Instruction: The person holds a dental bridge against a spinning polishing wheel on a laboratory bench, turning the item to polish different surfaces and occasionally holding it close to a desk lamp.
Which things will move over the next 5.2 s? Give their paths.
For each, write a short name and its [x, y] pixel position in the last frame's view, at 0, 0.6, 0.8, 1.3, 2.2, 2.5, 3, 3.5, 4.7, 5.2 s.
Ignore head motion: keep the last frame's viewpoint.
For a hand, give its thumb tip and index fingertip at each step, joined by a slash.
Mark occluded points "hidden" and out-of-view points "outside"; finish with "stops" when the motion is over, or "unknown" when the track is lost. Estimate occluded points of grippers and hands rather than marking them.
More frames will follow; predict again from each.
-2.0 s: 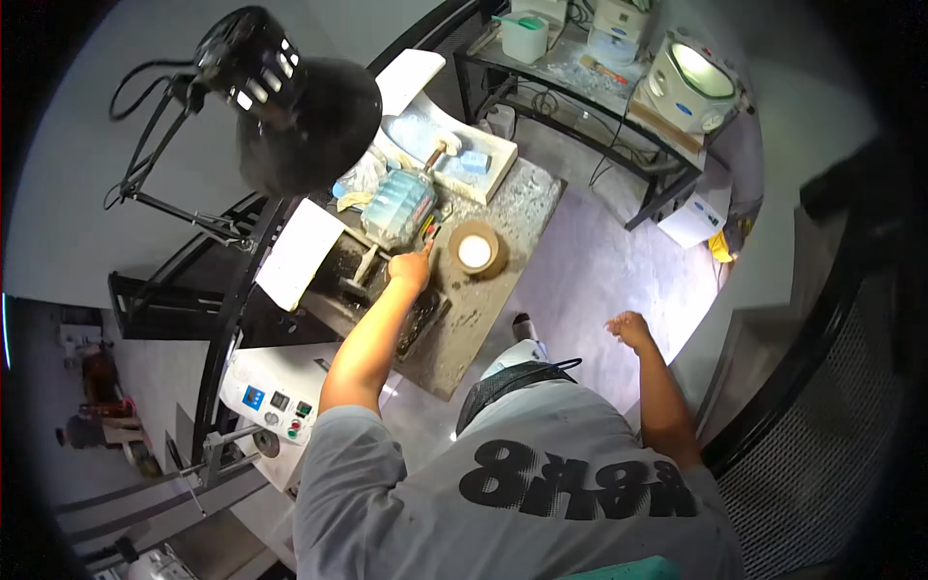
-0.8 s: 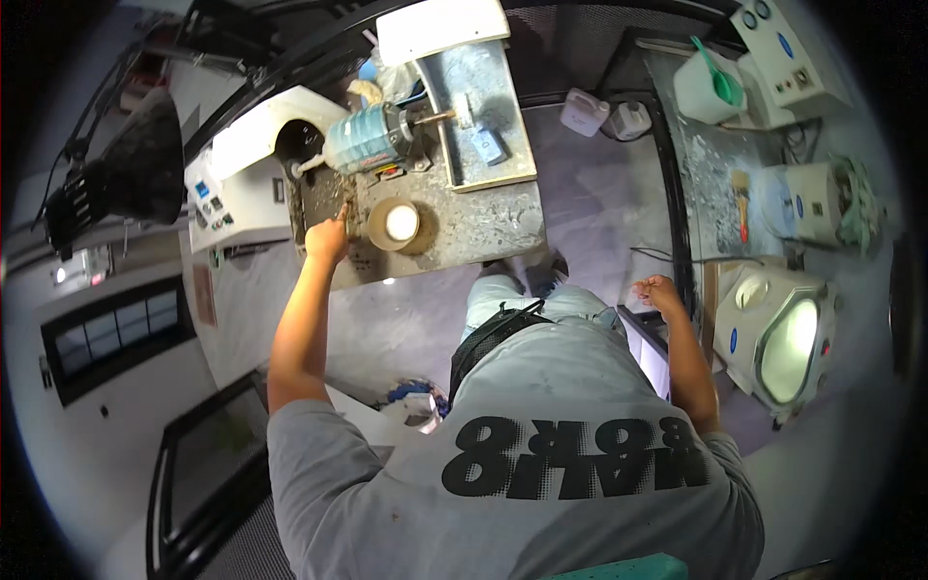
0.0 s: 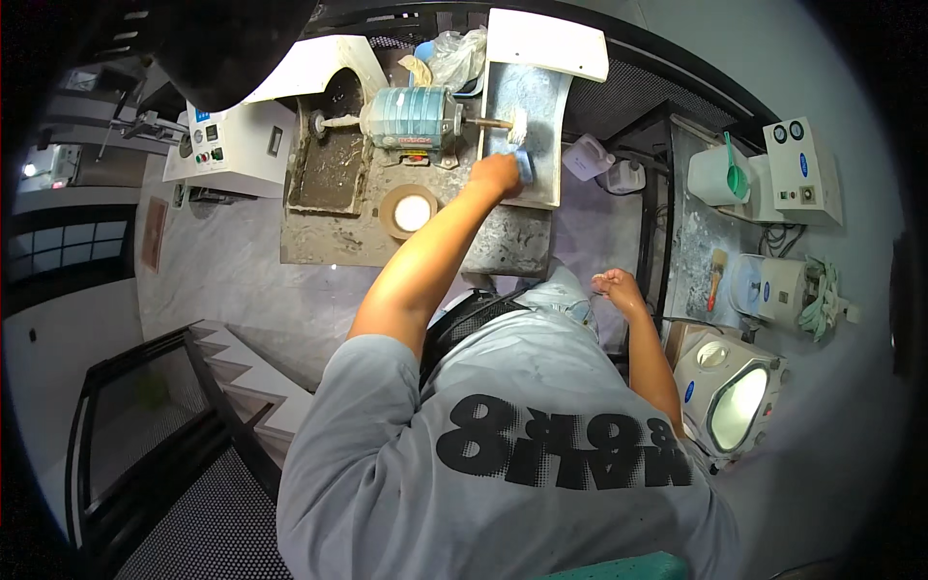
pink denture: hidden [599, 253] [599, 259] [539, 236] [490, 210] stops
left hand: [506, 174]/[514, 142] [503, 190]/[508, 171] [496, 218]/[495, 200] [484, 230]/[490, 192] [505, 168]/[495, 164] [516, 166]/[512, 159] [506, 158]/[505, 156] [511, 156]/[515, 164] [506, 154]/[502, 163] [509, 154]/[505, 162]
right hand: [595, 282]/[598, 278] [593, 257]/[598, 255] [593, 265]/[596, 262] [530, 251]/[532, 246] [507, 176]/[524, 171] [513, 173]/[534, 167] [505, 168]/[528, 172] [513, 166]/[536, 167] [509, 170]/[522, 172] [514, 167]/[521, 169]

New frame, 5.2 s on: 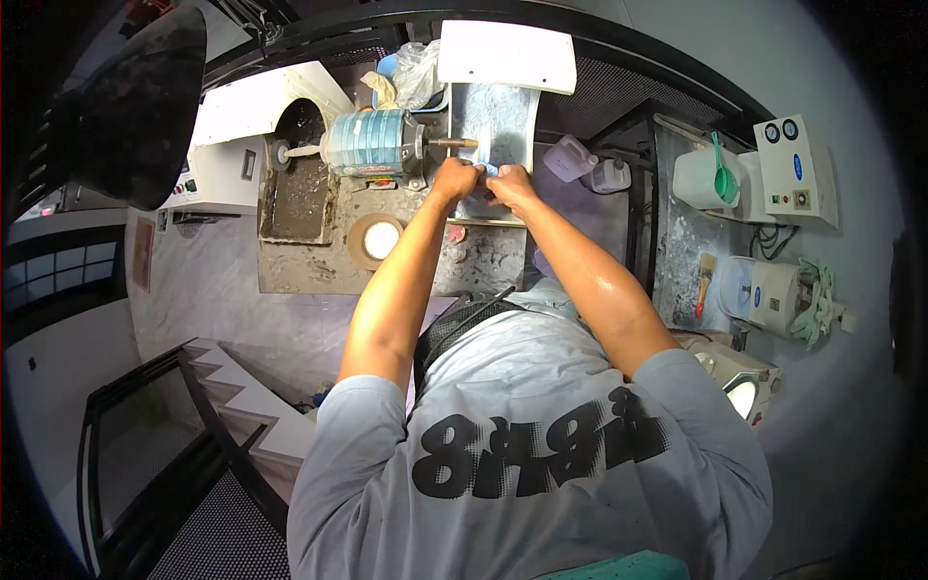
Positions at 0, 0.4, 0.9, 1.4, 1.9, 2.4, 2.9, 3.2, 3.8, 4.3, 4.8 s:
blue polishing compound block: [487, 171] [496, 189] [500, 199] [501, 207] stops
small dental bridge: [457, 252] [457, 252] [461, 248] [466, 244] [475, 216] [482, 179] [486, 172] [486, 171] [445, 183] [391, 211] [383, 217]
left hand: [478, 169]/[475, 177] [470, 196]/[468, 193] [464, 259]/[456, 245] [462, 239]/[468, 242] [470, 212]/[476, 217] [475, 179]/[483, 177] [476, 172]/[481, 171] [477, 170]/[481, 169] [436, 183]/[440, 181] [383, 217]/[386, 212] [377, 218]/[378, 214]
right hand: [484, 182]/[491, 184] [491, 204]/[506, 187] [500, 211]/[509, 202] [480, 246]/[473, 233] [485, 220]/[486, 217] [488, 177]/[486, 181] [490, 167]/[491, 172] [494, 166]/[493, 172] [472, 192]/[480, 172] [487, 227]/[484, 217] [491, 230]/[484, 227]

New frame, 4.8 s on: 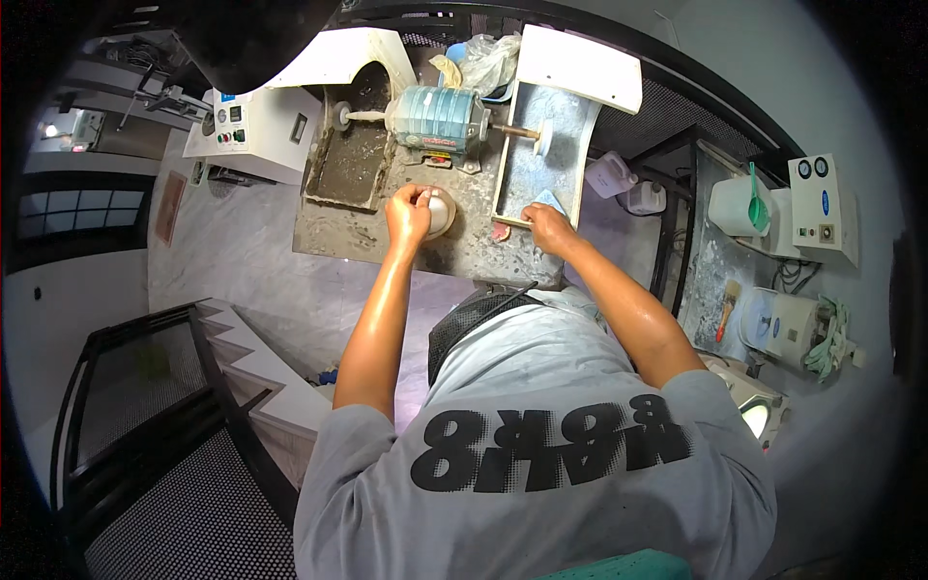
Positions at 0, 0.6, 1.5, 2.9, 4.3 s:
small dental bridge: [434, 193] hidden hidden [447, 194] [534, 171]
black desk lamp: [232, 36] [232, 36] [314, 7] [395, 44] [395, 44]
left hand: [429, 192]/[430, 189] [401, 208]/[388, 201] [422, 210]/[424, 206] [446, 200]/[440, 190] [527, 167]/[531, 167]
right hand: [535, 223]/[529, 219] [519, 133]/[520, 108] [245, 5]/outside [619, 217]/[626, 199] [539, 169]/[536, 169]

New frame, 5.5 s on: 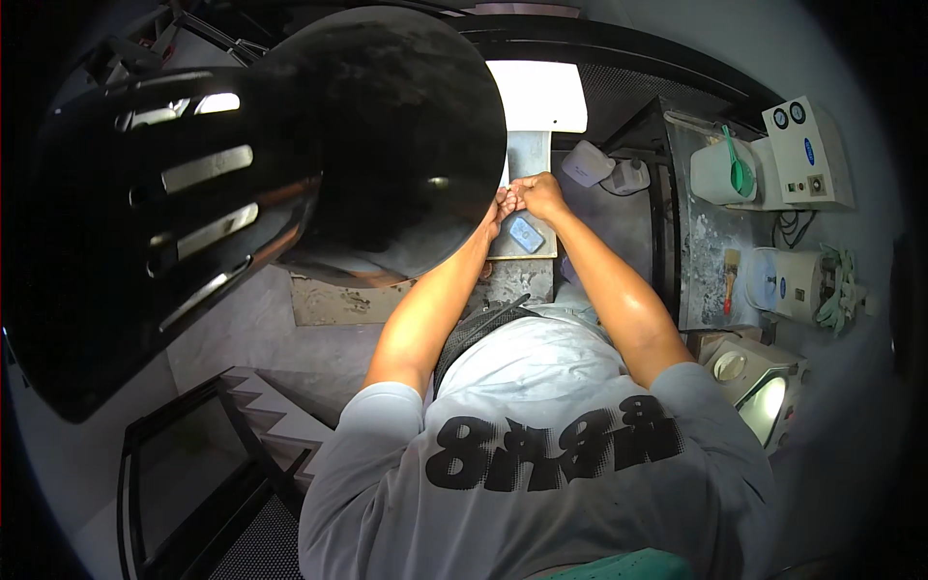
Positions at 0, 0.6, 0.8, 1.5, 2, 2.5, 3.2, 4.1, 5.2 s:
left hand: [502, 190]/[508, 189] [487, 186]/[491, 186] [486, 183]/[489, 184] [495, 191]/[498, 189] [501, 190]/[506, 189] [505, 189]/[513, 188] [505, 191]/[511, 187] [491, 186]/[494, 187] [507, 189]/[510, 185]

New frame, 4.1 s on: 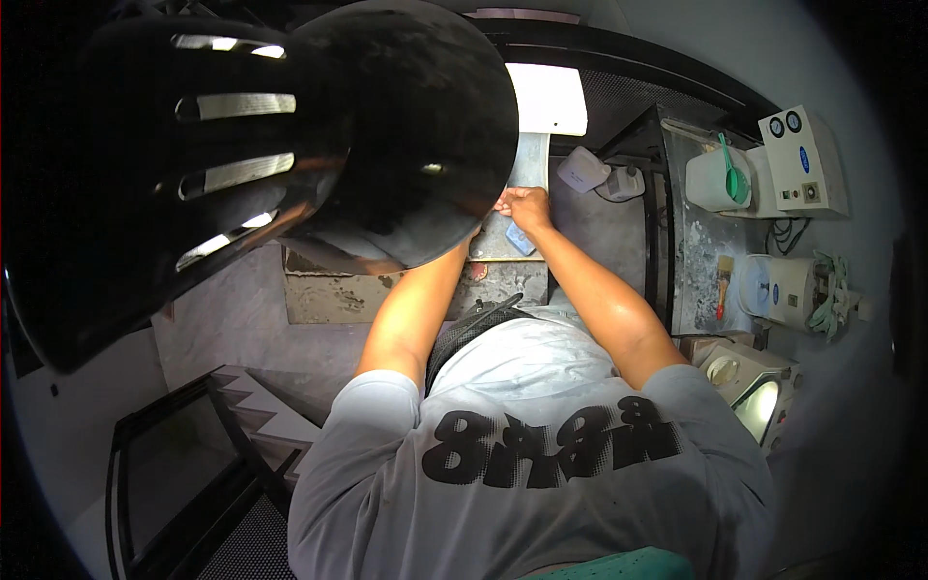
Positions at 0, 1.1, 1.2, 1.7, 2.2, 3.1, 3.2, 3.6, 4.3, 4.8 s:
right hand: [502, 192]/[499, 196] [512, 187]/[511, 189] [513, 186]/[510, 189] [512, 196]/[512, 173] [508, 191]/[507, 194] stops

